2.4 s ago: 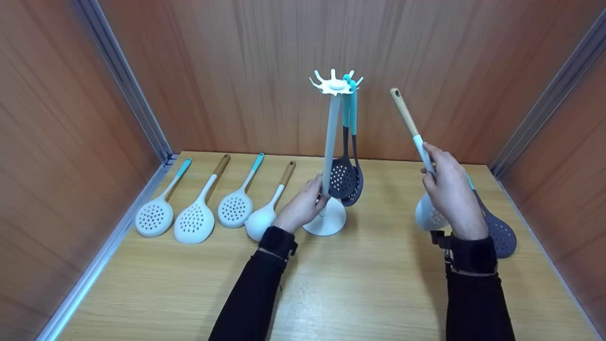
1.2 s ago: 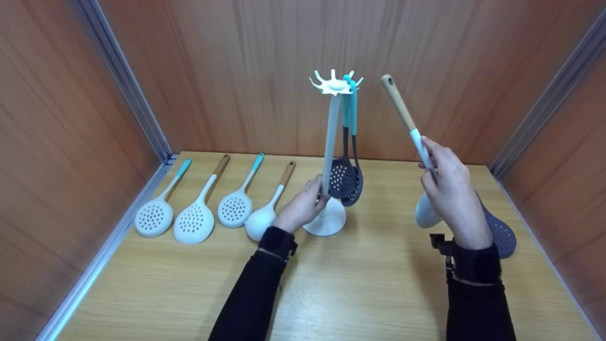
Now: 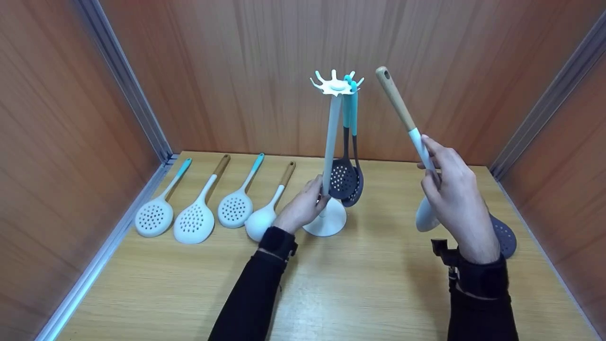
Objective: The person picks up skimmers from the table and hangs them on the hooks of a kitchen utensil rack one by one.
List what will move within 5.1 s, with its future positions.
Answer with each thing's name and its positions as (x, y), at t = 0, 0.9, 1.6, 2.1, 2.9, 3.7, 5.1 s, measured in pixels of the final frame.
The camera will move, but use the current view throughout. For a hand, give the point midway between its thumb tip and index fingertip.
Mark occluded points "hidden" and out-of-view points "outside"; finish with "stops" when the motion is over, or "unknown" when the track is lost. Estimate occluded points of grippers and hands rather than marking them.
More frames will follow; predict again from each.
white skimmer with wooden handle: (422, 152) (415, 157) (410, 163) (407, 164) (399, 166) (387, 166) (365, 161)
right hand: (422, 155) (416, 162) (410, 166) (406, 167) (395, 168) (383, 166) (361, 165)

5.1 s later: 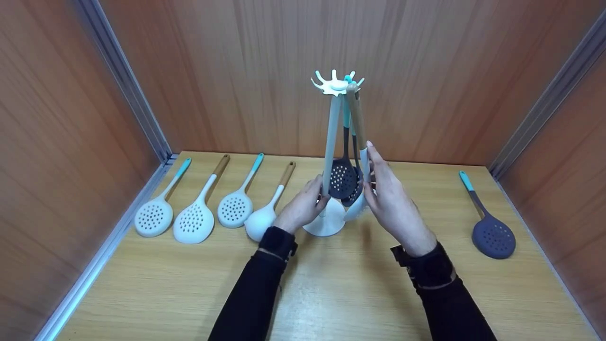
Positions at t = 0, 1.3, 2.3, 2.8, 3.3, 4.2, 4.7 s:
right hand: (361, 164) (368, 165) (407, 160) (424, 162) (436, 168) (453, 185) (458, 194)

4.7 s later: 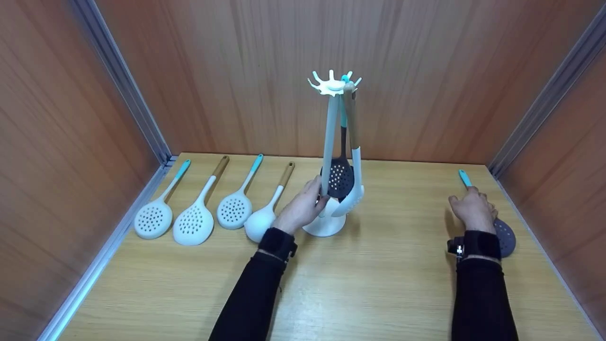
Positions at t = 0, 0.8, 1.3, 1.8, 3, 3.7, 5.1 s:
dark skimmer with turquoise handle: (486, 214) (486, 213) (481, 212) (465, 211) (454, 211) (447, 212) (445, 188)
right hand: (458, 193) (462, 198) (459, 198) (448, 199) (439, 207) (437, 212) (437, 186)

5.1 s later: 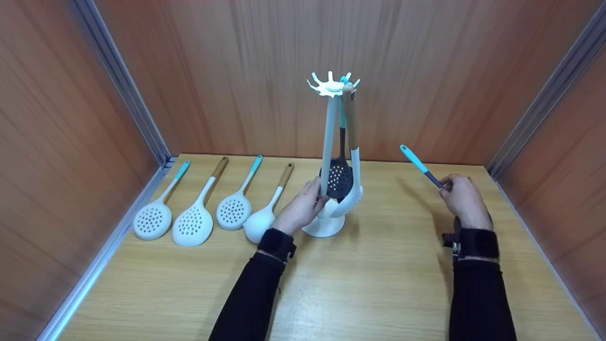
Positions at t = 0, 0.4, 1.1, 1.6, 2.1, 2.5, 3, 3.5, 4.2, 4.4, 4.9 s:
dark skimmer with turquoise handle: (444, 189) (444, 184) (446, 178) (443, 173) (444, 169) (442, 161) (436, 153) (427, 153) (424, 151) stops
white utensil rack with hooks: (328, 152) (327, 153) (327, 153) (328, 152) (335, 150) (342, 149) stops
right hand: (436, 187) (436, 183) (439, 177) (437, 173) (439, 167) (437, 162) (432, 156) (423, 157) (419, 156) stops

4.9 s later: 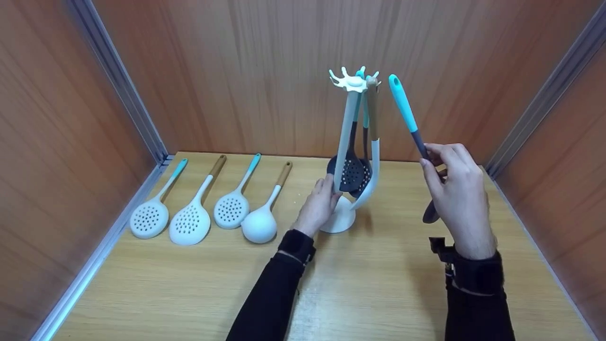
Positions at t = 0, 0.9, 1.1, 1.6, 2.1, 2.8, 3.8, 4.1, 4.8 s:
dark skimmer with turquoise handle: (422, 150) (418, 150) (418, 150) (410, 151) (407, 152) (404, 155) (392, 158) (388, 160) (377, 159)
right hand: (419, 153) (414, 154) (412, 153) (406, 154) (403, 155) (399, 156) (389, 161) (384, 165) (373, 169)

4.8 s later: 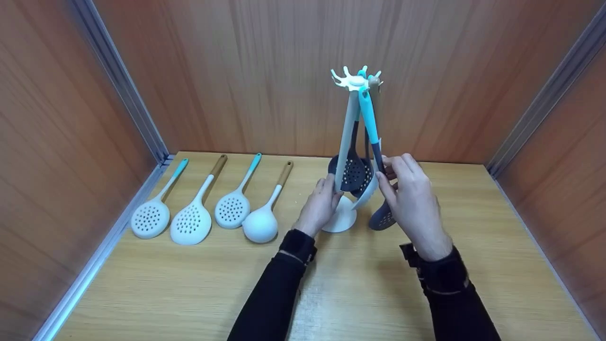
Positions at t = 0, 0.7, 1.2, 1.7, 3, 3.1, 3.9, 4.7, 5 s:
dark skimmer with turquoise handle: (379, 159) (369, 159) (366, 159) (361, 158) (393, 161) stops
white utensil rack with hooks: (345, 148) (345, 148) (345, 147) (344, 147) (368, 154) stops
left hand: (336, 185) (336, 185) (335, 186) (336, 188) (354, 196) (354, 197) (348, 195) (324, 181) (308, 177)
right hand: (375, 169) (366, 171) (361, 169) (355, 170) (383, 172) (383, 170) (391, 159) (362, 167) (357, 168)

